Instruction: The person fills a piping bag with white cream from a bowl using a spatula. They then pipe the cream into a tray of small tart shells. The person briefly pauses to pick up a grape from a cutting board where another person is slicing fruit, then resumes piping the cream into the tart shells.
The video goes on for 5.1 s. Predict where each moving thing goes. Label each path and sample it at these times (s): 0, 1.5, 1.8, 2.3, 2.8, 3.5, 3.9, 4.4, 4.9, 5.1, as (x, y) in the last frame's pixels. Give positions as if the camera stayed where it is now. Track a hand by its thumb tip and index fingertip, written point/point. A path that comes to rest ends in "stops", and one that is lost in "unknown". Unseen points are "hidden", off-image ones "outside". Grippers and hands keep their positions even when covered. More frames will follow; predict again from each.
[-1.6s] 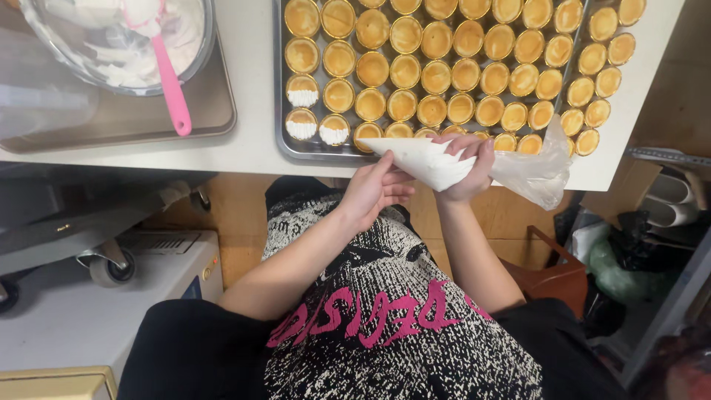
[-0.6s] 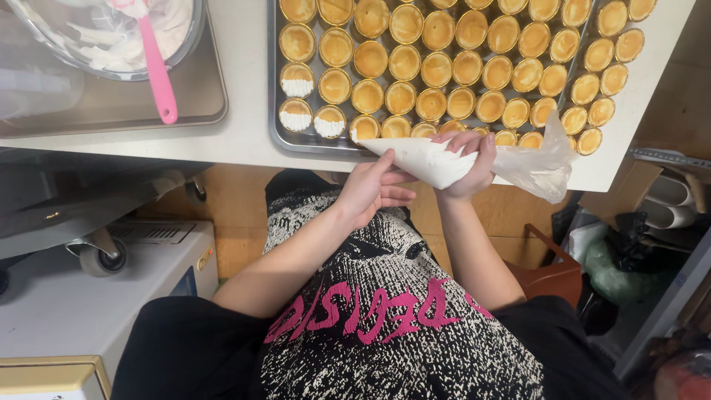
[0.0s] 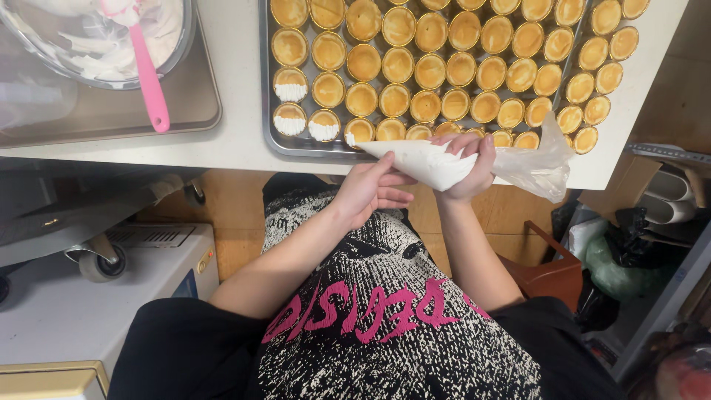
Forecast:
piping bag of white cream: (435, 163) (443, 160) (443, 161) (445, 157) (448, 156) (451, 156) (470, 165) (490, 168) (478, 163) (469, 163)
left hand: (386, 154)/(406, 165) (395, 150)/(413, 163) (396, 150)/(413, 164) (398, 146)/(416, 161) (401, 145)/(418, 160) (404, 146)/(421, 159) (407, 159)/(420, 169) (360, 174)/(354, 150) (374, 180)/(373, 163) (394, 182)/(394, 163)
right hand: (493, 139)/(469, 159) (501, 136)/(476, 154) (504, 138)/(477, 157) (505, 136)/(479, 154) (508, 135)/(482, 153) (511, 134)/(483, 153) (534, 143)/(504, 162) (562, 146)/(527, 168) (543, 146)/(513, 162) (530, 145)/(501, 160)

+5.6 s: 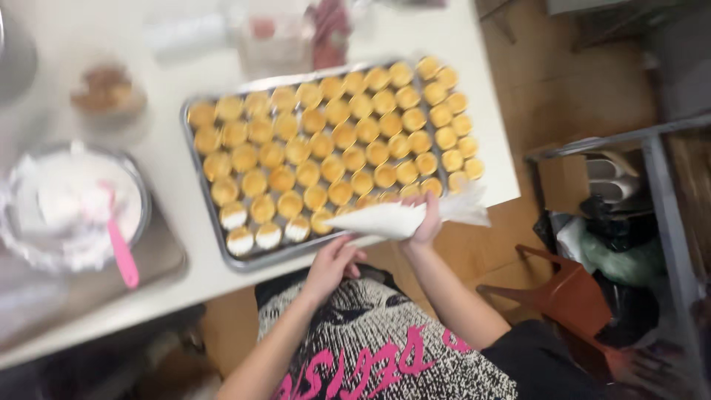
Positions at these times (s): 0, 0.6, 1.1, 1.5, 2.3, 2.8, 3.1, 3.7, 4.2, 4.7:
piping bag of white cream: (396, 220) (399, 240) (398, 226) (403, 223) (606, 227) (650, 173) (660, 166) (585, 193) (492, 197) (415, 212)
left hand: (354, 247)/(357, 232) (359, 247)/(375, 248) (361, 233)/(383, 235) (366, 234)/(383, 237) (621, 233)/(611, 227) (636, 163)/(636, 154) (643, 158)/(636, 157) (600, 226)/(582, 212) (475, 225)/(469, 210) (380, 225)/(399, 225)
right hand: (434, 193)/(420, 207) (440, 219)/(424, 230) (440, 196)/(423, 214) (443, 193)/(429, 211) (635, 221)/(632, 220) (680, 163)/(676, 164) (691, 155)/(688, 157) (609, 169)/(603, 173) (534, 170)/(524, 188) (458, 179)/(440, 198)

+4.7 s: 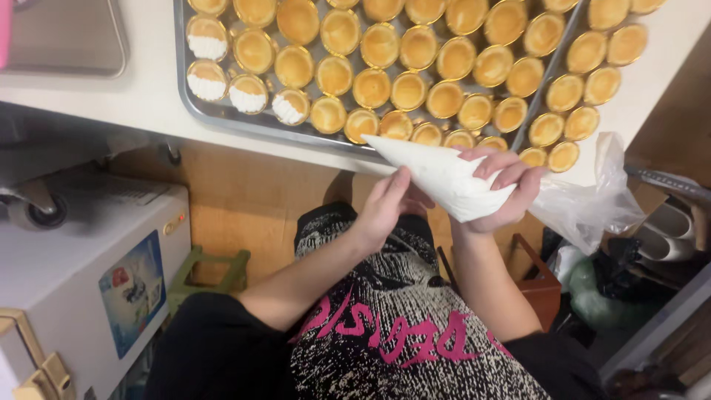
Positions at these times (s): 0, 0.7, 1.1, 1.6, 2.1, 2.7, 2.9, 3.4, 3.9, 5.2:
piping bag of white cream: (455, 181) (421, 174) (396, 170) (397, 167) (395, 166) (400, 168) (399, 174) (403, 175) (405, 171) (412, 174)
left hand: (404, 171)/(426, 181) (371, 160)/(394, 172) (355, 151)/(374, 167) (354, 150)/(374, 167) (354, 151)/(374, 166) (357, 152)/(375, 169) (356, 157)/(375, 176) (359, 157)/(377, 174) (364, 152)/(382, 170) (371, 153)/(388, 172)
right hand: (543, 175)/(500, 186) (501, 170)/(462, 181) (472, 172)/(433, 179) (474, 168)/(435, 175) (472, 163)/(434, 172) (475, 163)/(437, 174) (474, 165)/(436, 178) (476, 169)/(441, 179) (480, 167)/(444, 175) (486, 169)/(452, 178)

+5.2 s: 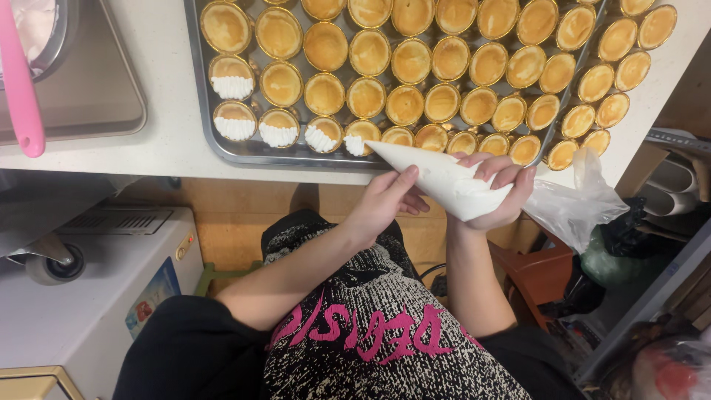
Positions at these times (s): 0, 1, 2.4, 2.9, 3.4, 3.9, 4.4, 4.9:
piping bag of white cream: (455, 184) (459, 194) (464, 195) (468, 192) (475, 200) (513, 261) (506, 275) (426, 228)
left hand: (411, 168)/(426, 182) (415, 177)/(430, 191) (421, 177)/(435, 190) (424, 173)/(437, 185) (406, 192)/(421, 194) (318, 165)/(308, 137) (330, 171)/(332, 145) (357, 205)/(360, 172)
right hand: (536, 174)/(501, 186) (539, 182)/(504, 194) (544, 185)/(507, 198) (548, 185)/(510, 195) (557, 197)/(518, 209) (603, 278)/(560, 284) (593, 294)/(549, 297) (521, 241)/(474, 235)

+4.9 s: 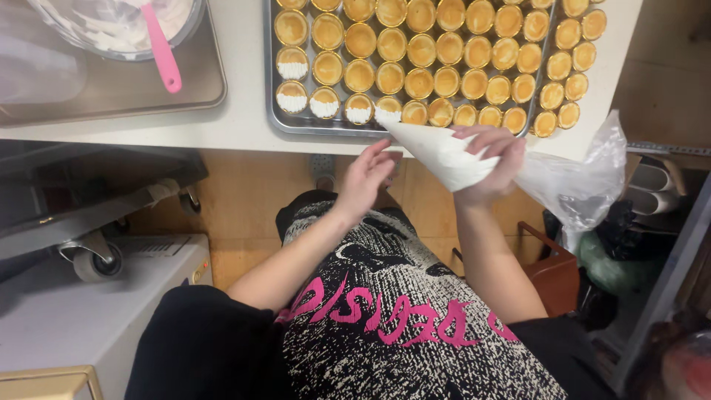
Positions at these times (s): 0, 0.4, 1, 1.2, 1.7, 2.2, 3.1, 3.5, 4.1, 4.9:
piping bag of white cream: (451, 157) (429, 144) (426, 140) (427, 138) (429, 144) (529, 170) outside outside outside outside
left hand: (389, 163)/(388, 141) (395, 164)/(386, 128) (392, 159)/(384, 127) (392, 158)/(384, 125) (392, 163)/(386, 130) (523, 180)/(517, 146) outside outside outside outside
right hand: (525, 147)/(489, 155) (488, 129)/(460, 144) (481, 121)/(454, 137) (482, 121)/(455, 137) (488, 127)/(459, 142) (592, 186)/(574, 165) (661, 174)/(655, 162) outside outside outside

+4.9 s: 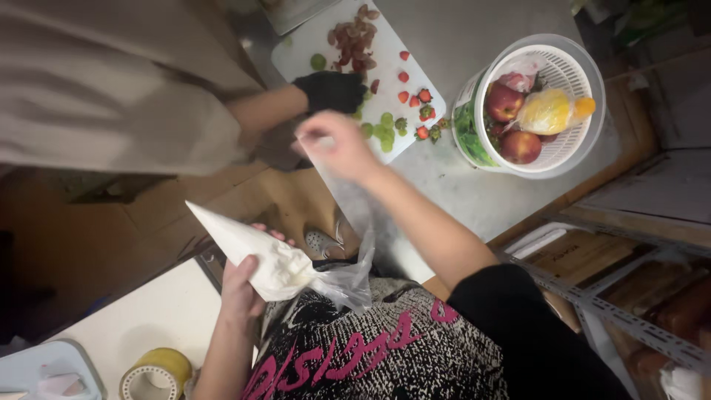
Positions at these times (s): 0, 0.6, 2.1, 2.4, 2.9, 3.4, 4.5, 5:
piping bag of white cream: (267, 262) (274, 160) (270, 92) (258, 85) (237, 84) (250, 96) (244, 97) (244, 89)
green grape slice: (387, 146) (387, 146) (387, 146) (383, 154) (389, 147) (388, 156) (376, 130) (381, 103)
left hand: (253, 260)/(264, 228) (265, 147)/(284, 135) (268, 72)/(286, 67) (254, 63)/(273, 61) (226, 56)/(247, 55) (241, 70)/(258, 67) (239, 75)/(254, 72) (240, 68)/(256, 66)
right hand: (304, 143)/(306, 135) (380, 133)/(384, 128) (383, 152)/(391, 151) (381, 158)/(387, 154) (387, 150)/(390, 145) (386, 158)/(387, 163) (373, 132)/(377, 128) (383, 109)/(385, 101)

